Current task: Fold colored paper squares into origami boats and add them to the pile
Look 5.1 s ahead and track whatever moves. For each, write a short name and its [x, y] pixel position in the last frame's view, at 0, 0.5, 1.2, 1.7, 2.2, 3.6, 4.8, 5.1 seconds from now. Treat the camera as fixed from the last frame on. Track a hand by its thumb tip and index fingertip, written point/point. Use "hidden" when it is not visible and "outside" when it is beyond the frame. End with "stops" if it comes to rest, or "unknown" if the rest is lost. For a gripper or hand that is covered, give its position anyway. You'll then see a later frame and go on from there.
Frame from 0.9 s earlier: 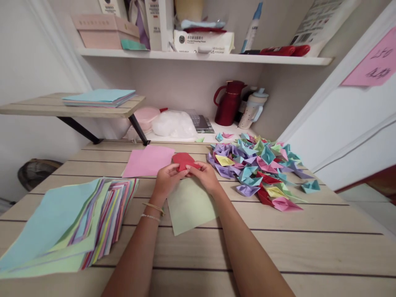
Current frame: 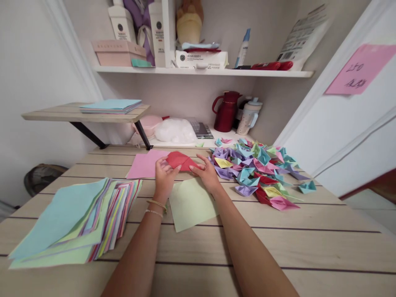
red origami paper: [181, 161] [181, 158] [182, 162] [184, 161] [192, 163] [185, 166] [188, 176] [191, 173]
left hand: [181, 167]/[169, 157] [183, 167]/[182, 163] [186, 173]/[182, 160] [188, 170]/[185, 164] [188, 170]/[187, 165] [181, 165]/[181, 168] [184, 167]/[180, 166] [189, 172]/[185, 168]
right hand: [191, 168]/[194, 158] [187, 171]/[189, 159] [184, 174]/[185, 170] [193, 163]/[194, 168] [198, 161]/[199, 164] [189, 170]/[193, 174] [187, 170]/[189, 174] [192, 166]/[197, 164]

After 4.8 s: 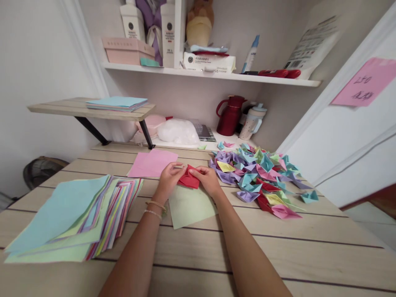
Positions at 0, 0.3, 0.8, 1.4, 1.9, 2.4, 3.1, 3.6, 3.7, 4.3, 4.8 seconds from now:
red origami paper: [190, 177] [193, 175] [189, 167] [186, 170] stops
right hand: [190, 172]/[191, 176] [194, 167]/[200, 166] [196, 167]/[197, 164] [196, 168]/[193, 166] [189, 174]/[190, 167] [192, 169]/[189, 174] [192, 172]/[189, 173] stops

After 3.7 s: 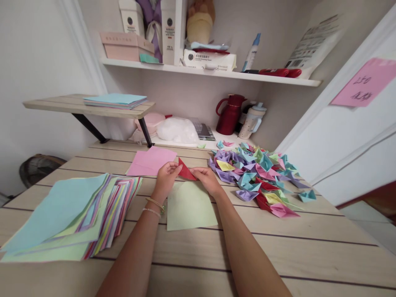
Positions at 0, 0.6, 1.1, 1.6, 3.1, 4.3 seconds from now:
left hand: [184, 167]/[180, 168] [184, 166]/[179, 167] [184, 167]/[179, 167] [183, 167]/[179, 168] [186, 169]/[184, 168] [189, 168]/[189, 178]

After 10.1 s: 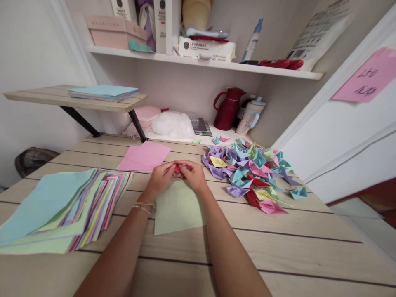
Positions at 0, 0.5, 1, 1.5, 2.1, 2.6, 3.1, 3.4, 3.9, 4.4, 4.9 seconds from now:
red origami paper: [178, 169] [179, 168] [177, 172] [173, 173] [171, 173] [169, 171] [172, 172] stops
left hand: [177, 167]/[181, 167] [179, 169]/[175, 164] [175, 168]/[174, 169] [173, 167]/[172, 168] [171, 164]/[169, 167] stops
right hand: [180, 167]/[175, 163] [178, 169]/[180, 162] [181, 170]/[178, 169] [174, 173]/[172, 171] [173, 173]/[168, 166] [173, 176]/[169, 172] [174, 176]/[172, 168] [174, 178]/[172, 171] [174, 175]/[174, 171] [173, 176]/[175, 177] [176, 176]/[174, 175]

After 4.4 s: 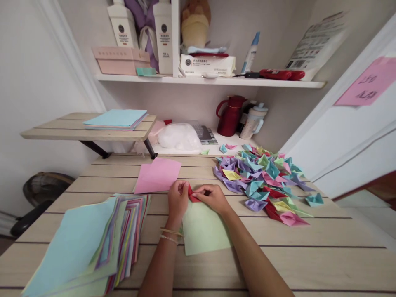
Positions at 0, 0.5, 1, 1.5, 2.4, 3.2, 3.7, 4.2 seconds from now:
red origami paper: [192, 194] [192, 194] [191, 197] [193, 200] [200, 195] [195, 195] [228, 165] [254, 163]
left hand: [187, 184]/[188, 186] [188, 183]/[188, 185] [185, 183]/[184, 185] [186, 185]/[185, 187] [198, 188]/[193, 183] [196, 190]/[191, 187] [198, 224]/[195, 197] [200, 244]/[200, 215]
right hand: [193, 196]/[193, 196] [195, 195]/[192, 193] [196, 201]/[188, 192] [197, 202]/[187, 194] [198, 190]/[197, 191] [193, 198]/[192, 189] [228, 167]/[227, 160] [255, 171]/[255, 164]

